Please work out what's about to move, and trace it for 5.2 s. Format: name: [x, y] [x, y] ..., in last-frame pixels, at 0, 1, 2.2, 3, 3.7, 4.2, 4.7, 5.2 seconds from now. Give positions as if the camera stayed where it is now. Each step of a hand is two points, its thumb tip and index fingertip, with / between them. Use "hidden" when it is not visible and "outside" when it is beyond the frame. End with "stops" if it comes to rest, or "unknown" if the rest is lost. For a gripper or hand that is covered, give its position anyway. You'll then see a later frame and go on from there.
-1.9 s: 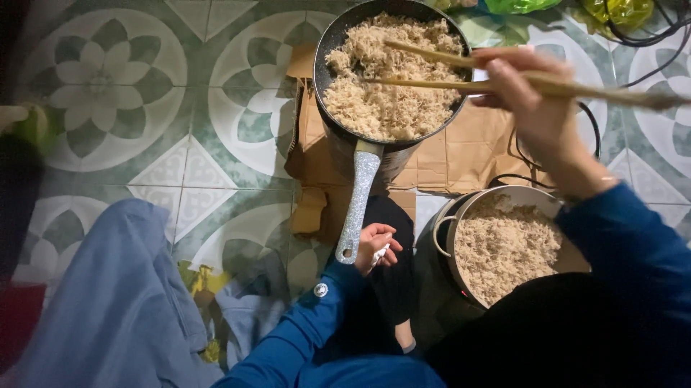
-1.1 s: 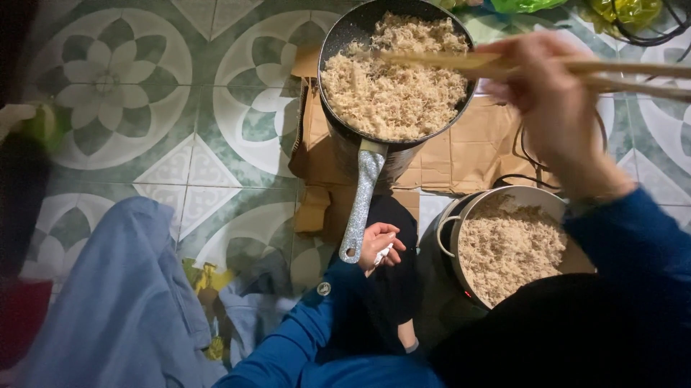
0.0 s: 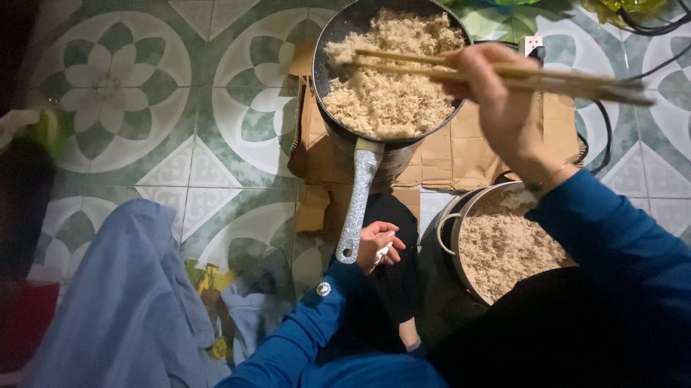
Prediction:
pair of long wooden chopsticks: [499, 73] [543, 28] [528, 70] [539, 47] [533, 34] [517, 28] [528, 42] [521, 54]
right hand: [466, 53]/[451, 62] [592, 2]/[554, 12] [482, 54]/[462, 50] [523, 32]/[506, 33] [547, 8]/[517, 12] [546, 2]/[520, 13] [522, 19]/[509, 27] [507, 28]/[484, 38]

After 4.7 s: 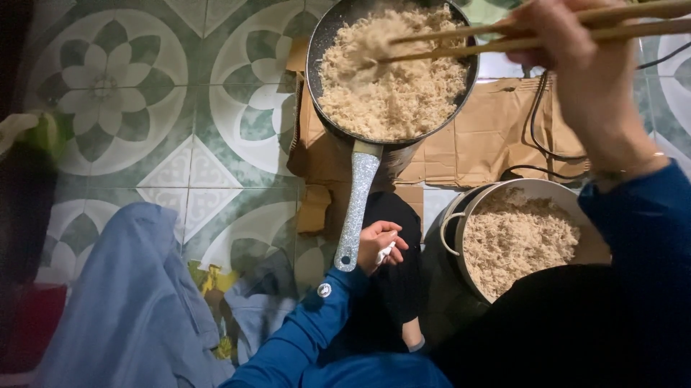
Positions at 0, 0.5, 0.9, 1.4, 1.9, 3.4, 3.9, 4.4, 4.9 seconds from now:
pair of long wooden chopsticks: [540, 33] [533, 46] [533, 25] [499, 27] [529, 79] [576, 29] [565, 26] [550, 94] [578, 42]
dark frying pan with speckled handle: [392, 65] [392, 65] [392, 65] [392, 65] [392, 65] [392, 65] [392, 65] [394, 54] [405, 39]
crumpled white tissue: [385, 252] [385, 252] [384, 250] [388, 248] [387, 247] [390, 240] [388, 239] [336, 228] hidden
left hand: [396, 233]/[401, 231] [396, 233]/[399, 231] [396, 232]/[399, 229] [398, 229]/[402, 227] [398, 226]/[403, 225] [401, 219]/[404, 218] [398, 220]/[403, 218] [347, 185]/[377, 194] [385, 196]/[382, 202]
right hand: [533, 8]/[519, 17] [517, 19]/[491, 30] outside [492, 10]/outside [528, 57]/[508, 62] [574, 22]/[554, 4] outside/[577, 11] [498, 93]/[489, 91] [646, 19]/[612, 26]

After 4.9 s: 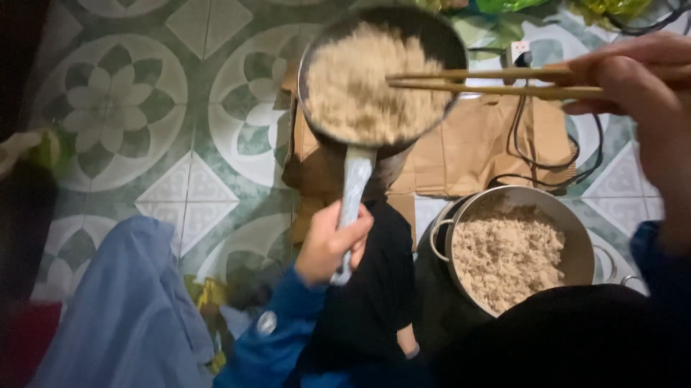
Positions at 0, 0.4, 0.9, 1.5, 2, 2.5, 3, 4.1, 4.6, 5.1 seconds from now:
pair of long wooden chopsticks: [540, 83] [559, 95] [551, 88] [531, 81] [516, 98] [533, 99] [577, 122] outside [624, 373] [671, 379]
dark frying pan with speckled handle: [382, 78] [391, 65] [368, 82] [366, 85] [366, 87] [365, 91] [361, 110] stops
crumpled white tissue: hidden hidden hidden hidden hidden hidden [369, 281] [400, 270] stops
left hand: [369, 226]/[367, 232] [380, 214]/[377, 218] [366, 222]/[361, 226] [368, 222]/[364, 225] [368, 221]/[364, 224] [354, 218]/[362, 227] [381, 245]/[390, 259] [411, 266]/[413, 264] stops
right hand: [598, 65]/[570, 69] [592, 73]/[569, 76] [579, 67]/[562, 59] [497, 62]/[482, 75] [495, 84]/[482, 84] [500, 90]/[491, 93] [655, 108]/[628, 110] [567, 367]/[550, 350] [588, 334]/[582, 323] [618, 332]/[611, 324]

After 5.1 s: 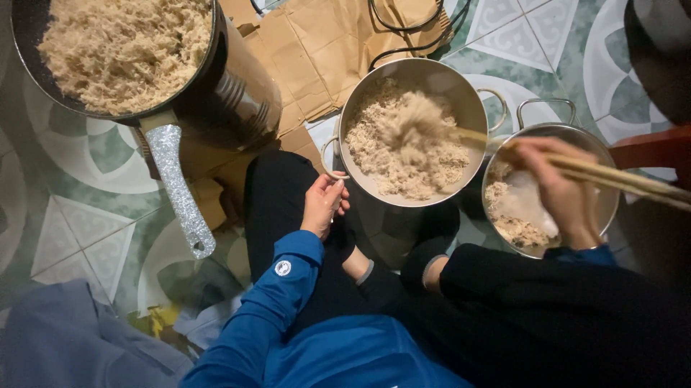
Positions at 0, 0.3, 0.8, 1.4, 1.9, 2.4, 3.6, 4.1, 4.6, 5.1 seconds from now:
pair of long wooden chopsticks: [567, 165] [553, 191] [567, 181] [531, 192] [526, 158] [488, 172] [516, 180] [539, 154] [546, 182] [522, 153]
crumpled white tissue: [338, 194] [337, 195] [336, 194] [338, 194] [337, 194] [315, 204] [318, 206] [318, 204] [282, 190] [283, 189]
left hand: [342, 182]/[346, 177] [344, 182]/[347, 177] [344, 184]/[347, 177] [344, 185]/[345, 177] [344, 185]/[343, 176] [326, 178]/[328, 173] [328, 182]/[330, 177] [328, 180]/[332, 176] [295, 177]/[293, 173] [295, 176]/[294, 175]
right hand: [518, 147]/[512, 143] [512, 168]/[503, 161] [513, 170]/[503, 165] [509, 176]/[499, 184] [517, 135]/[504, 136] [429, 160]/[425, 158] [452, 150]/[443, 160] [518, 130]/[504, 141] [502, 155]/[490, 155] [511, 131]/[492, 137]

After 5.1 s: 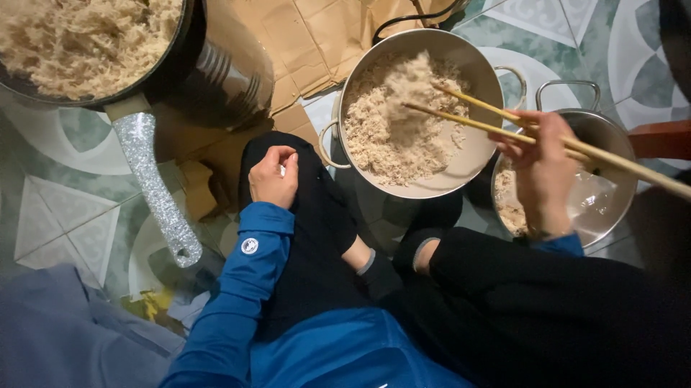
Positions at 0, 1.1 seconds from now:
pair of long wooden chopsticks: [551, 141] [548, 162]
right hand: [540, 116]/[518, 122] [500, 126]/[487, 119]

